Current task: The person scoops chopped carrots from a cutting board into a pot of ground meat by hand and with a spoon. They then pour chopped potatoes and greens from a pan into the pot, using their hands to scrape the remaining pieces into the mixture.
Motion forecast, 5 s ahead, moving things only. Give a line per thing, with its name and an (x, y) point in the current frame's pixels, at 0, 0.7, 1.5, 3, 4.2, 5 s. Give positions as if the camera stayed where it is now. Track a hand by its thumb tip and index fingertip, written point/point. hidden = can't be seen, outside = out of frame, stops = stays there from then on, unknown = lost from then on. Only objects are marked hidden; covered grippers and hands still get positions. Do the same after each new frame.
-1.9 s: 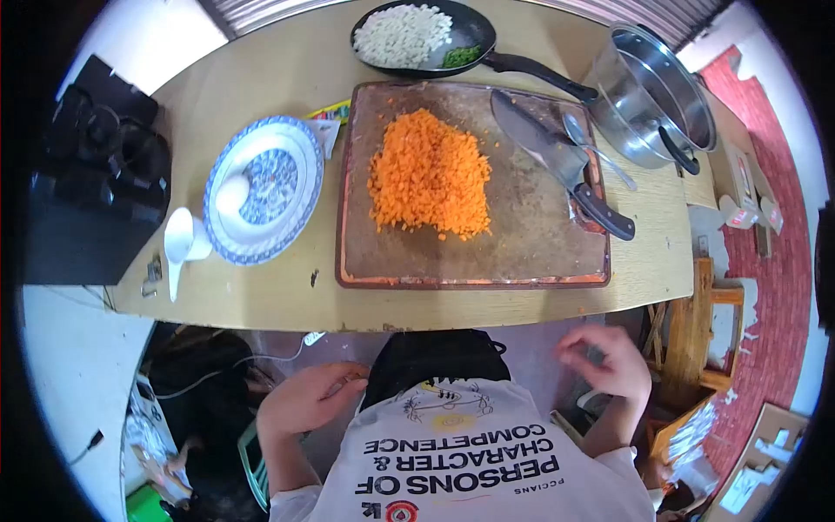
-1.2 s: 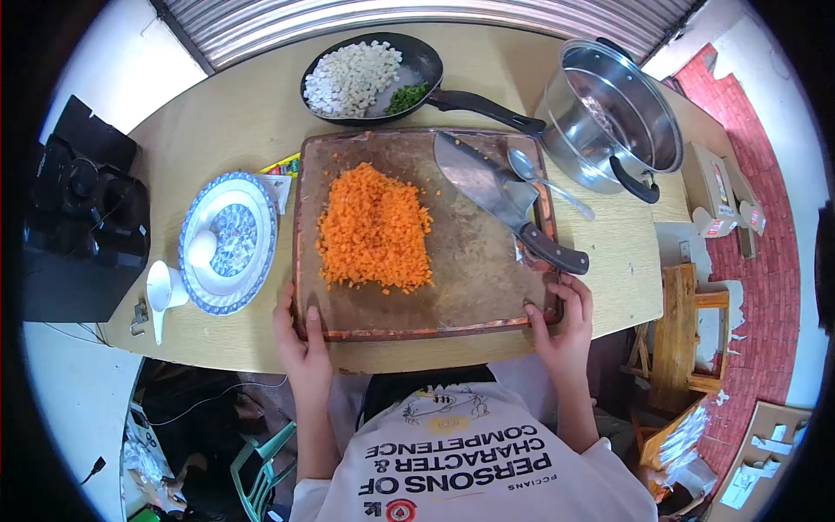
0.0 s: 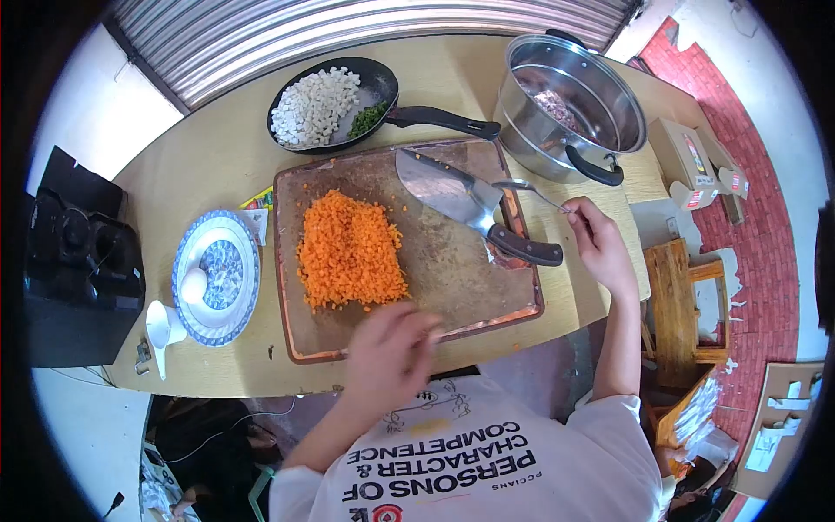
metal spoon: (530, 189) (464, 288) (377, 221) (346, 313) (382, 235) (390, 271)
cleaver with dark handle: (468, 205) (450, 246) (346, 323) (306, 319) (192, 277) (201, 168)
left hand: (429, 335)/(429, 319) (477, 272)/(476, 262) (332, 356)/(345, 348) (285, 375)/(284, 355) (192, 317)/(192, 329) (201, 166)/(201, 168)
right hand: (571, 218)/(569, 213) (494, 325)/(515, 302) (417, 241)/(418, 232) (422, 367)/(390, 339) (424, 283)/(413, 266) (422, 317)/(414, 301)

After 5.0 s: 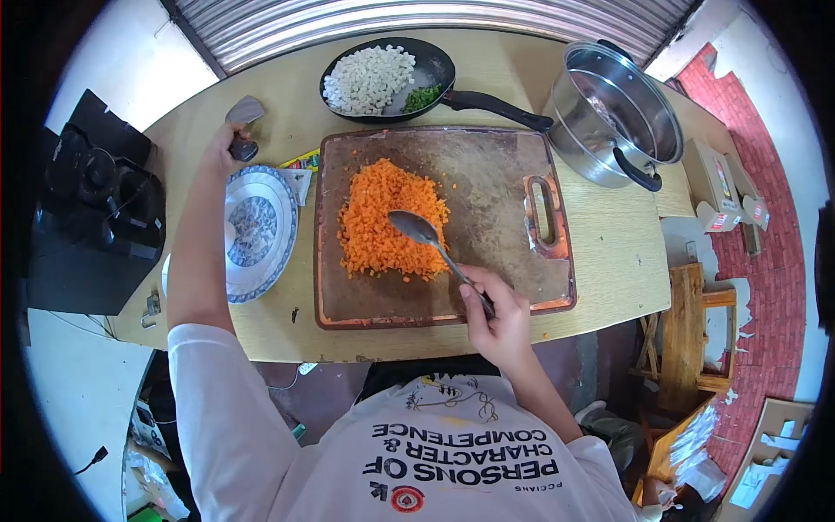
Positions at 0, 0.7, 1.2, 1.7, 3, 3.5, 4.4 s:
metal spoon: (434, 244) (448, 236) (463, 257) (477, 268) (471, 347) (466, 339) (452, 270)
steel pot of ground meat: (613, 115) (613, 115) (613, 115) (622, 114) (563, 221) (566, 223) (584, 202)
left hand: (243, 123)/(243, 125) (254, 133)/(240, 134) (504, 39)/(474, 45) (600, 100)/(584, 107) (493, 273)/(495, 249) (502, 277)/(503, 256) (402, 313)/(396, 302)
right hand: (466, 290)/(461, 273) (479, 283)/(482, 280) (485, 294)/(497, 299) (497, 298)/(511, 303) (515, 370)/(509, 354) (521, 358)/(509, 340) (476, 327)/(471, 313)

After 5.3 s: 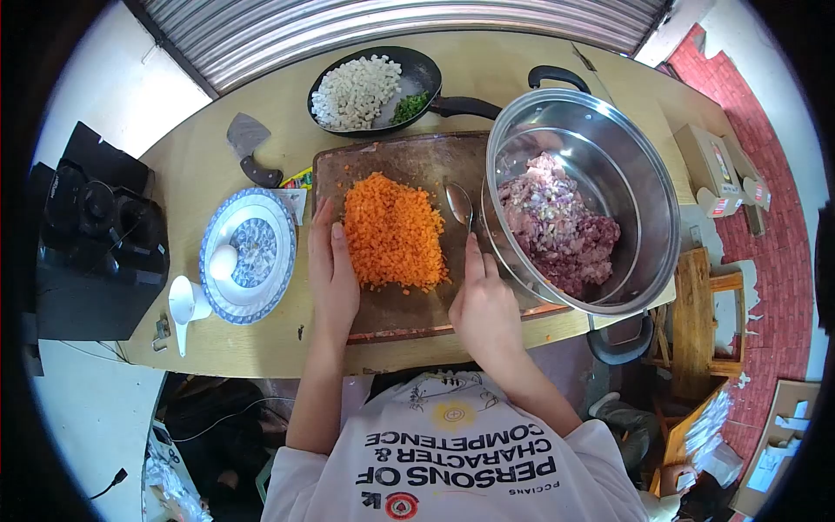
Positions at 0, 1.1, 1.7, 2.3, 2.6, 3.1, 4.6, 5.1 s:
metal spoon: (466, 215) (273, 255) (258, 247) (262, 261) stops
bunch of chopped carrots: (393, 234) (393, 234) (393, 234) (383, 231) (383, 226) (390, 219) (408, 205) (541, 220)
left hand: (336, 229)/(329, 202) (279, 272)/(292, 277) (259, 269)/(258, 273) (347, 216)/(340, 189) (347, 205)/(352, 189) (371, 202)/(377, 187) (356, 159)/(394, 134) (487, 152)/(526, 136)
right hand: (469, 291)/(479, 237) (283, 311)/(289, 296) (407, 247)/(419, 206) (420, 214)/(439, 189) (410, 209)/(421, 188) (409, 198)/(399, 186) (460, 151)/(424, 126) (590, 163)/(554, 129)

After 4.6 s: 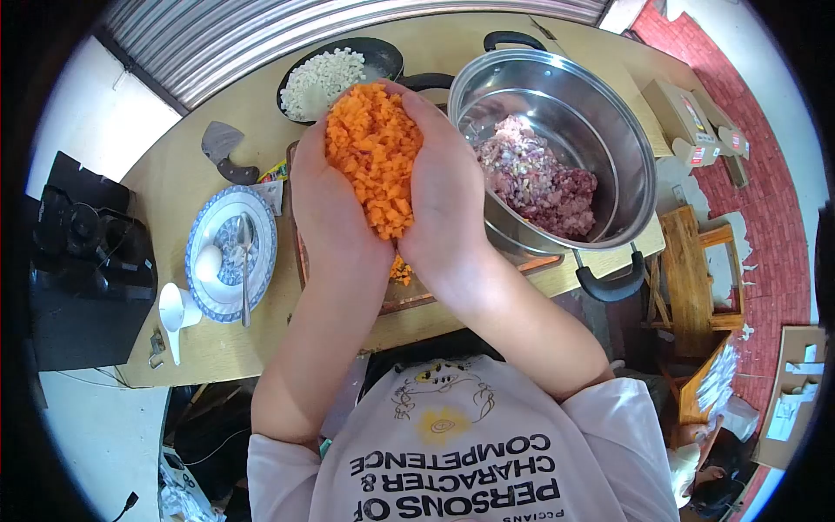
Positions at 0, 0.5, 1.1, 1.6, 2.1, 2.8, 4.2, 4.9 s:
bunch of chopped carrots: (373, 154) (495, 140) (583, 144) (558, 143) (554, 164) (525, 177) stops
left hand: (322, 122)/(356, 96) (441, 91)/(477, 75) (558, 86)/(578, 82) (541, 87)/(557, 85) (542, 82)/(553, 87) (506, 71)/(530, 84) (507, 49)/(532, 68) (567, 101)/(552, 117)
right hand: (418, 101)/(382, 84) (542, 90)/(503, 66) (619, 107)/(592, 84) (597, 105)/(571, 93) (595, 99)/(570, 90) (576, 150)/(554, 131) (579, 103)/(550, 91) (594, 164)/(581, 149)

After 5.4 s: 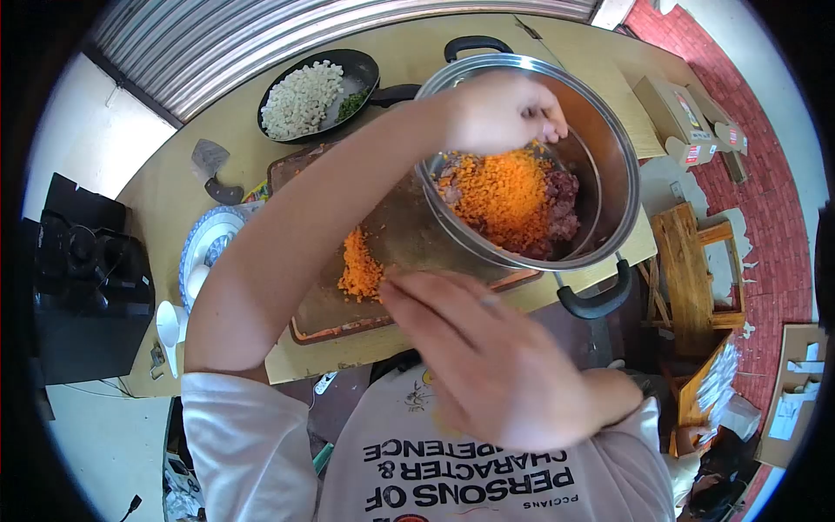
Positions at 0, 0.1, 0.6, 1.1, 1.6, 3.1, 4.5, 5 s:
smaller bunch of chopped carrots: (359, 265) (359, 265) (359, 265) (349, 248) (342, 240) (349, 265) (338, 248) (343, 246)
left hand: (554, 127)/(558, 133) (536, 93)/(545, 103) (295, 144)/(312, 142) (301, 164)/(311, 154) (301, 197)/(317, 188) (324, 194)/(348, 195) (294, 220)/(309, 203) (304, 225)/(317, 208)
right hand: (438, 367)/(410, 292) (378, 317)/(371, 247) (352, 169)/(385, 142) (324, 188)/(327, 174) (330, 156)/(320, 139) (326, 222)/(333, 228) (346, 247)/(383, 196) (369, 213)/(381, 183)

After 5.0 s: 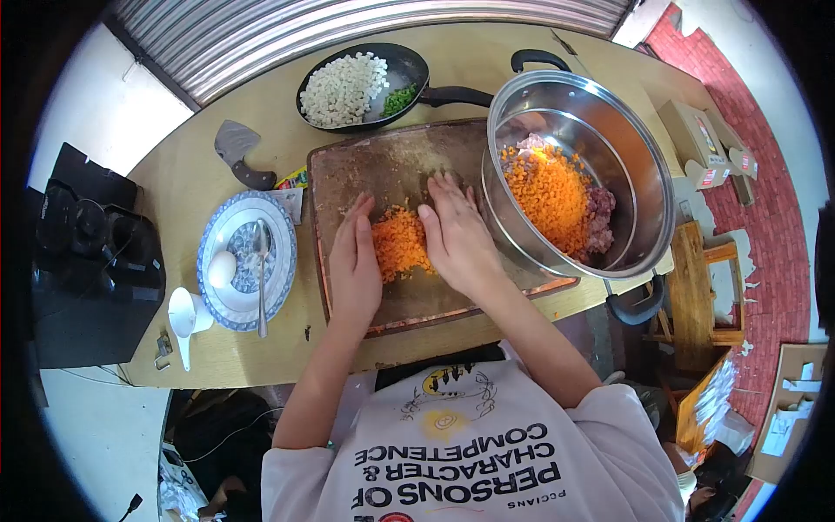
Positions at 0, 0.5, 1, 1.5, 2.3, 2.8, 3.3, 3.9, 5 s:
smaller bunch of chopped carrots: (401, 243) (390, 235) (391, 232) (400, 236) (406, 193) (590, 156) (591, 203) stops
left hand: (359, 217)/(368, 201) (370, 223)/(383, 206) (373, 215)/(392, 197) (366, 211)/(392, 189) (352, 154)/(396, 122) (554, 99)/(590, 95) (568, 100)/(582, 116) (541, 87)/(557, 102) (591, 135)/(582, 117)
right hand: (427, 211)/(437, 182) (398, 231)/(404, 203) (404, 218)/(398, 198) (423, 205)/(406, 191) (442, 141)/(414, 127) (628, 123)/(605, 108) (635, 123)/(613, 125) (648, 155)/(582, 128) (626, 148)/(605, 146)

